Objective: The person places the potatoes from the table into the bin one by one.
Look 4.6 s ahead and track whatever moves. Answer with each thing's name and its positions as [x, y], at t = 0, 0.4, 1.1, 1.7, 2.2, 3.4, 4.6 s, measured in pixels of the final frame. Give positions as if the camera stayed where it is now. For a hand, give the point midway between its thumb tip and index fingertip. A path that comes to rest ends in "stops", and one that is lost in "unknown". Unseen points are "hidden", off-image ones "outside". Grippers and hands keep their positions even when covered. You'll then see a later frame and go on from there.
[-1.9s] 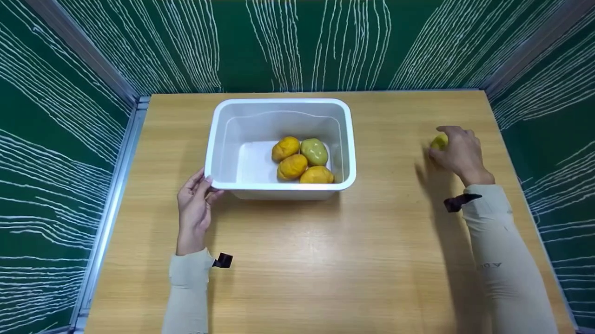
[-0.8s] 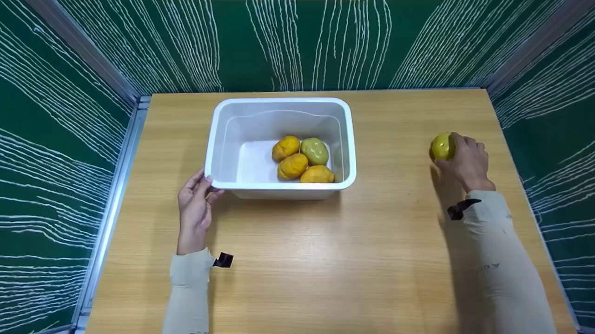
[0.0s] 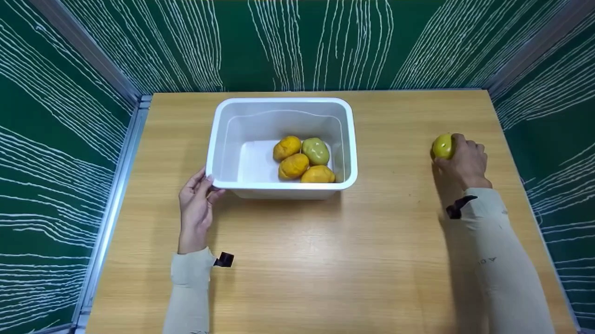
yellow-green potato: [444, 147] [445, 146] [444, 147] [439, 139] [426, 124] [374, 98] [317, 114]
right hand: [456, 147] [457, 146] [456, 147] [451, 139] [439, 125] [388, 99] [330, 117]

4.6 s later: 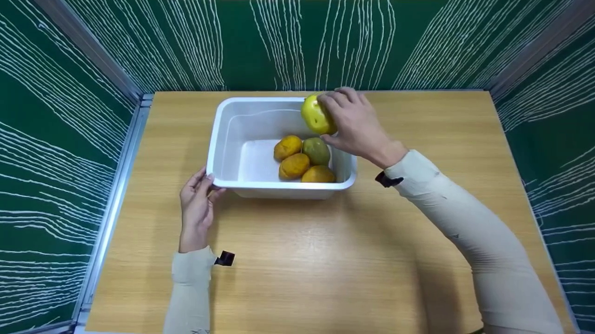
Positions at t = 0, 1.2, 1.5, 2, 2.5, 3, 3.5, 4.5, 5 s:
yellow-green potato: [318, 114] [289, 134] [282, 131] [278, 138] [270, 152] [270, 166] [269, 172] stops
right hand: [331, 117] [302, 135] [295, 133] [290, 140] [284, 152] [284, 165] [283, 172] [288, 169] [304, 150]

